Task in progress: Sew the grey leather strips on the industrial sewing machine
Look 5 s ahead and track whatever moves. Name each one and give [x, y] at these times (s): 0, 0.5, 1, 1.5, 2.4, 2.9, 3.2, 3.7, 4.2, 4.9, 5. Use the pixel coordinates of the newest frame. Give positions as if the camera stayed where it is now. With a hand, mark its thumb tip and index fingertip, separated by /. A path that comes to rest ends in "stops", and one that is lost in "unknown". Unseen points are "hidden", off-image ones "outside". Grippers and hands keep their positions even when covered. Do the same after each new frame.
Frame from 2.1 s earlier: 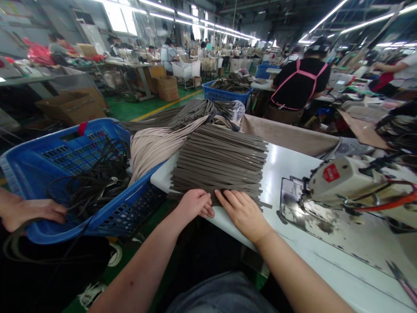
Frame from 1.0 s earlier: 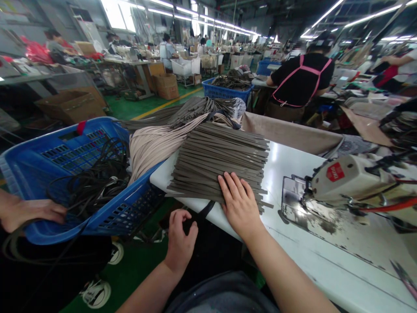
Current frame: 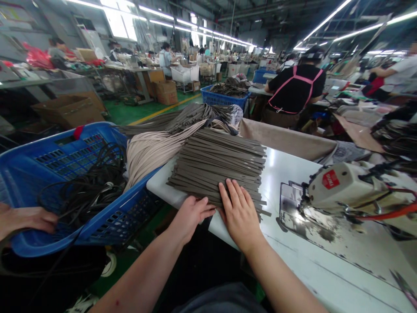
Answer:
small bunch of grey leather strips: hidden hidden [205, 208] [205, 211] [205, 222] [205, 218] [204, 218] [205, 214] [209, 211] [208, 203] [207, 203]
left hand: [212, 196]/[212, 195] [209, 199]/[206, 203] [208, 203]/[206, 203] [208, 201]/[207, 200] [208, 207]/[205, 204] [209, 204]/[204, 205] [209, 204]/[205, 204] [208, 202]/[205, 203] [211, 208]/[209, 199] [207, 212]/[204, 208] [207, 212]/[205, 208]
right hand: [221, 205]/[220, 184] [225, 220]/[216, 207] [220, 219]/[219, 206] [221, 214]/[218, 205] [222, 211]/[219, 208] [225, 215]/[224, 207] [227, 216]/[222, 207] [216, 226]/[220, 204] [215, 225]/[222, 191] [227, 203]/[223, 195] [228, 202]/[224, 197]

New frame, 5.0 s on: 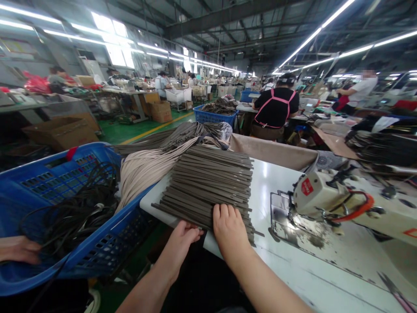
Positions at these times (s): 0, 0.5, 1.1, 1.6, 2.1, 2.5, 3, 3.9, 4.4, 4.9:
small bunch of grey leather strips: [201, 217] [202, 216] [200, 215] [206, 195] [239, 195] [264, 233] outside outside [353, 299] [360, 289]
pink thread snips: [397, 295] [397, 295] [397, 295] [397, 295] [397, 295] [397, 295] [397, 295] [397, 295] outside outside
left hand: [201, 227]/[199, 223] [202, 230]/[198, 225] [200, 231]/[198, 226] [209, 226]/[207, 223] [212, 225]/[207, 224] [214, 227]/[211, 222] [239, 254]/[244, 246] outside [409, 300]/[401, 297] [396, 267]/[362, 240]
right hand: [220, 215]/[216, 210] [221, 222]/[219, 215] [221, 227]/[219, 218] [229, 220]/[229, 210] [257, 238]/[251, 224] [298, 291]/[288, 272] outside outside outside outside

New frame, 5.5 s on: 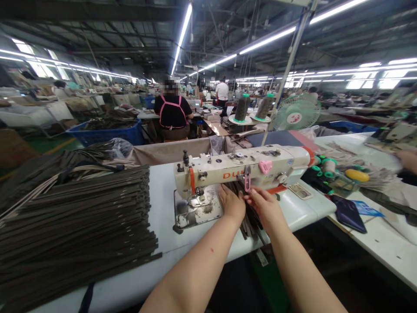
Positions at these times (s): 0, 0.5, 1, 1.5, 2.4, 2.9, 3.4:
small bunch of grey leather strips: [248, 216] [230, 203] stops
dark fabric tie strap: [87, 297] [87, 297] [87, 297] [87, 297] hidden hidden [92, 269]
left hand: [239, 192]/[224, 185] [194, 236]/[200, 228] [183, 246]/[180, 228] [188, 264]/[188, 243] unknown
right hand: [249, 188]/[247, 188] [220, 225]/[217, 226] [201, 227]/[196, 223] [196, 221]/[193, 219] [106, 166]/[112, 166] unknown

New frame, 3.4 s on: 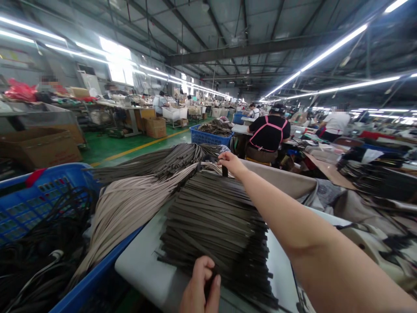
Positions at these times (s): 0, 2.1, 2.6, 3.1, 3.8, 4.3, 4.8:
large stack of grey leather strips: [215, 230] [227, 227] [227, 236] [223, 230] [225, 217] stops
dark fabric tie strap: [210, 280] [218, 228] [210, 244] [214, 243] [208, 263] [221, 215] [222, 217]
left hand: [213, 271]/[213, 265] [212, 222]/[213, 228] unknown
right hand: [215, 158]/[216, 157] [208, 289]/[199, 310] outside outside [214, 252]/[209, 230] [215, 255]/[209, 233] [219, 257]/[211, 239]

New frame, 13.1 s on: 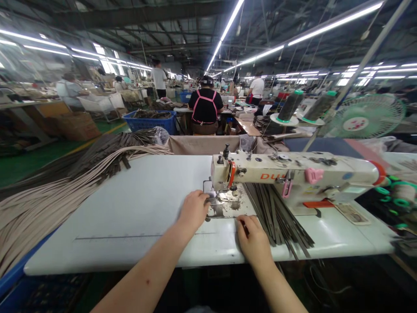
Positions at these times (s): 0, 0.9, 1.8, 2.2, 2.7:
left hand: [207, 202]/[208, 197] [204, 198]/[206, 198] [211, 217]/[215, 215] [212, 217]/[221, 208] [211, 219]/[217, 215]
right hand: [240, 220]/[237, 219] [240, 223]/[235, 221] [215, 208]/[226, 187] [214, 207]/[219, 188] [216, 208]/[222, 190]

